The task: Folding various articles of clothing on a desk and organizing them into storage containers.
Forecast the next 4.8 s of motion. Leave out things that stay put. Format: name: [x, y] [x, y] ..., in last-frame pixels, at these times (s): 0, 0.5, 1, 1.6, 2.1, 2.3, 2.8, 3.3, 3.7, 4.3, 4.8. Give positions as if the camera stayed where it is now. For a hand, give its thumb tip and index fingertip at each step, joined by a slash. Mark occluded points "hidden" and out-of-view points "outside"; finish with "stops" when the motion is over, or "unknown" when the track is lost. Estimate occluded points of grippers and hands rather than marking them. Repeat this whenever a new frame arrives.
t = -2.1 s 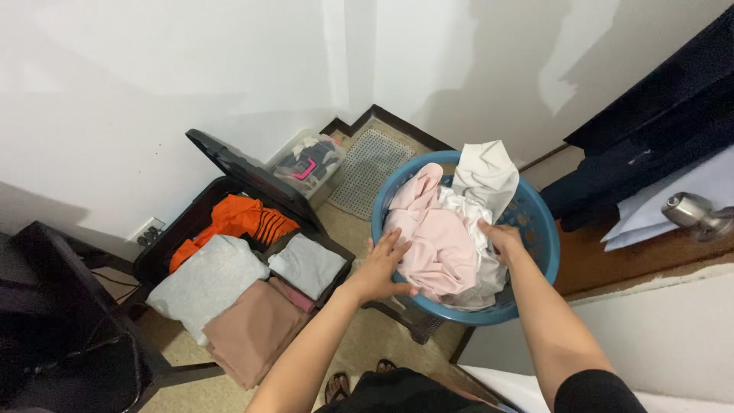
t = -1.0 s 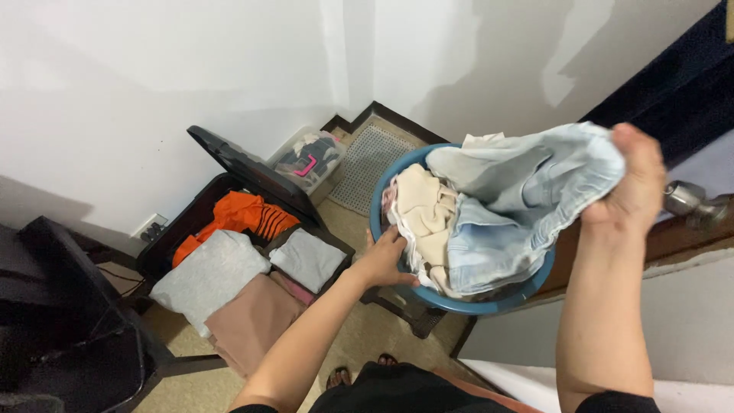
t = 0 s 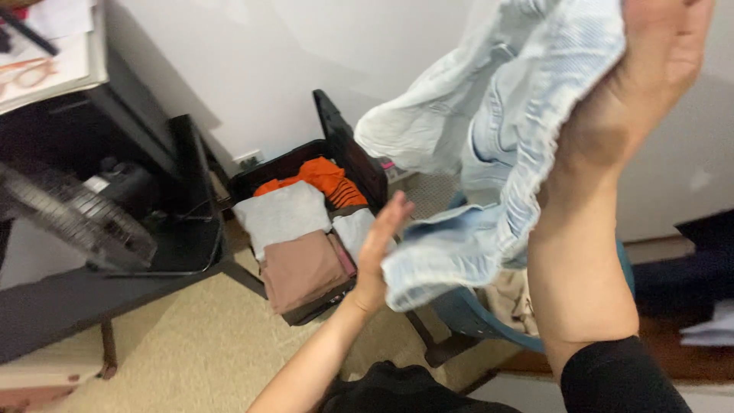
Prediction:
light blue and white denim skirt: [493, 155] [325, 214] [179, 273] [32, 350] outside outside outside outside outside outside outside
left hand: [431, 262]/[400, 209] [247, 246]/[215, 212] [62, 303]/[38, 289] outside outside outside outside outside outside outside outside
right hand: outside [418, 42]/[415, 35] [268, 157]/[278, 126] [144, 240]/[153, 204] [71, 230]/[77, 217] [6, 234]/[30, 226] outside outside outside outside outside

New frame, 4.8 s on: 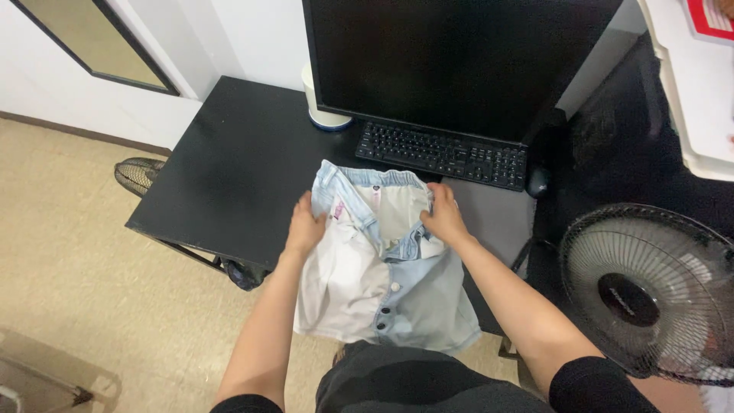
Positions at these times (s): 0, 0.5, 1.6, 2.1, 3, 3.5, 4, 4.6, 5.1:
light blue and white denim skirt: [381, 262] [383, 260] [401, 274] [390, 270] [389, 266] [396, 263] [397, 248] [366, 234] [384, 240]
left hand: [324, 216]/[307, 192] [354, 228]/[357, 224] [363, 226]/[355, 209] [381, 233]/[380, 218] [370, 219]/[371, 201] [332, 230]/[304, 223] [329, 241]/[333, 236] [300, 252]/[318, 245] [308, 275]/[289, 271]
right hand: [425, 211]/[432, 184] [373, 232]/[382, 214] [442, 237]/[419, 220] [425, 243]/[404, 228] [401, 208]/[409, 193] [451, 236]/[467, 232] [435, 194]/[436, 180] [372, 182]/[358, 165] [442, 232]/[448, 221]

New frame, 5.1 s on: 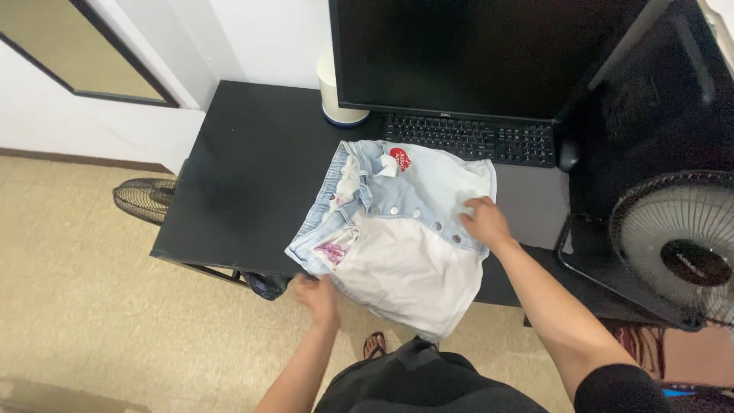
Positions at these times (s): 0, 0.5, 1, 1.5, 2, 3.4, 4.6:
light blue and white denim skirt: [401, 232] [419, 226] [420, 227] [399, 232] [401, 234] [388, 230] [384, 226]
left hand: [328, 275]/[307, 273] [350, 219]/[339, 210] [330, 233]/[321, 234] [323, 238]/[323, 228] [383, 221]/[384, 209] [344, 200]/[352, 171] [316, 217]/[330, 194]
right hand: [461, 218]/[464, 205] [492, 240]/[514, 238] [499, 236]/[502, 238] [480, 247]/[492, 233] [470, 251]/[464, 239] [378, 202]/[369, 175] [434, 237]/[448, 215]

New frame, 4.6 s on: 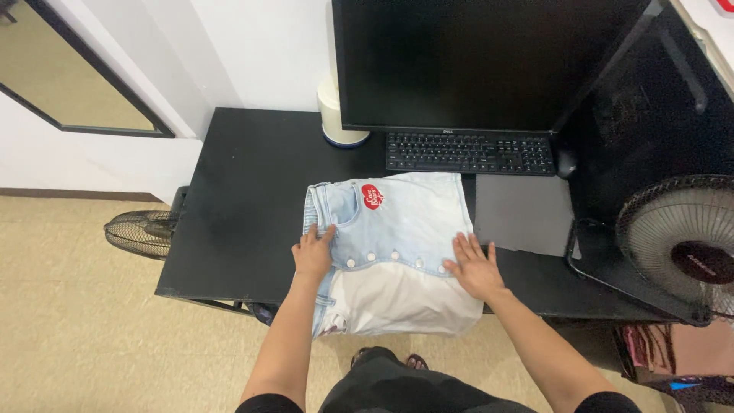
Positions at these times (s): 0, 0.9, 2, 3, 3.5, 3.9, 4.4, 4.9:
light blue and white denim skirt: [392, 255] [387, 266] [387, 266] [391, 256] [399, 256] [409, 250] stops
left hand: [321, 252]/[333, 227] [337, 300]/[305, 290] [288, 290]/[294, 281] [310, 265]/[307, 251] [314, 233]/[319, 233] [317, 220]/[321, 227] [312, 210]/[310, 225] [350, 224]/[310, 219]
right hand: [444, 262]/[455, 238] [476, 327]/[457, 291] [476, 267]/[471, 264] [458, 248]/[479, 227] [479, 232]/[484, 221] [482, 197]/[485, 194] [475, 195]/[483, 194] [402, 262]/[408, 234]

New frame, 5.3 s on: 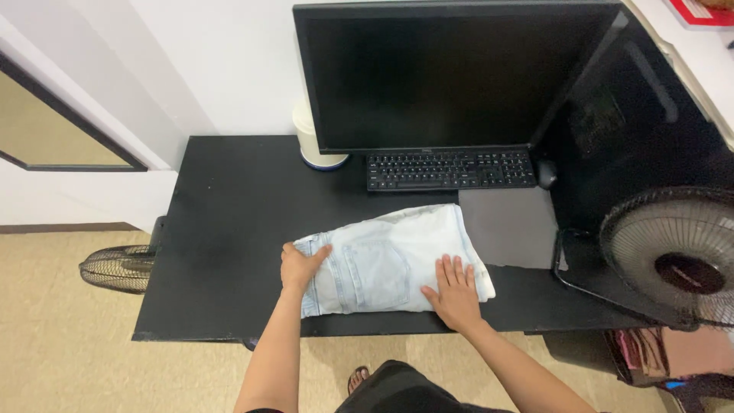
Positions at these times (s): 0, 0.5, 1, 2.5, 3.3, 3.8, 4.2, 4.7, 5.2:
light blue and white denim skirt: [396, 264] [392, 266] [383, 267] [402, 280] [423, 208] [416, 248] [408, 306] [403, 300] [399, 239]
left hand: [330, 249]/[288, 244] [317, 264]/[292, 258] [308, 254]/[288, 250] [383, 244]/[356, 250] [380, 216]/[376, 196] [370, 275]/[365, 248] [373, 328]/[371, 286] [366, 327]/[372, 303] [350, 246]/[345, 248]
right hand: [424, 289]/[441, 260] [421, 262]/[432, 234] [408, 220]/[413, 217] [430, 300]/[424, 299] [460, 240]/[463, 218] [455, 281]/[456, 259] [452, 336]/[435, 303] [444, 341]/[429, 313] [440, 233]/[437, 243]

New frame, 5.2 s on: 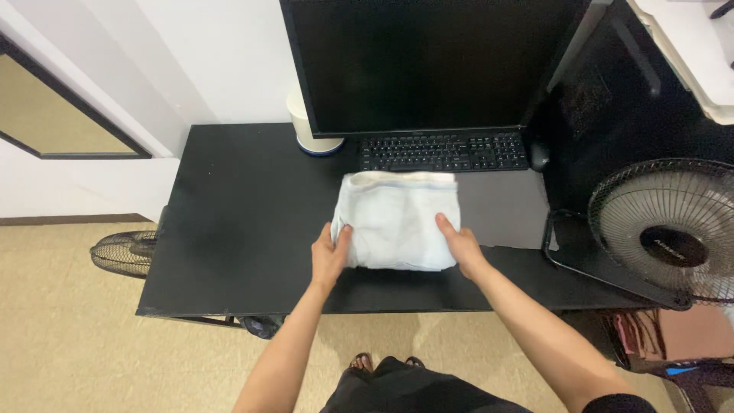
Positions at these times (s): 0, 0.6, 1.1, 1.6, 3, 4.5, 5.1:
light blue and white denim skirt: [398, 223] [398, 245] [401, 244] [401, 237] [390, 251] [390, 265] [394, 273]
left hand: [348, 228]/[345, 231] [351, 246]/[338, 226] [358, 257]/[347, 254] [354, 249]/[355, 261] [355, 247]/[334, 253] [371, 253]/[372, 237] [382, 262]/[359, 233]
right hand: [438, 216]/[436, 228] [434, 234]/[440, 240] [364, 229]/[366, 208] [358, 202]/[365, 200] [434, 227]/[444, 227] [406, 255]/[397, 237] [404, 257]/[412, 233]

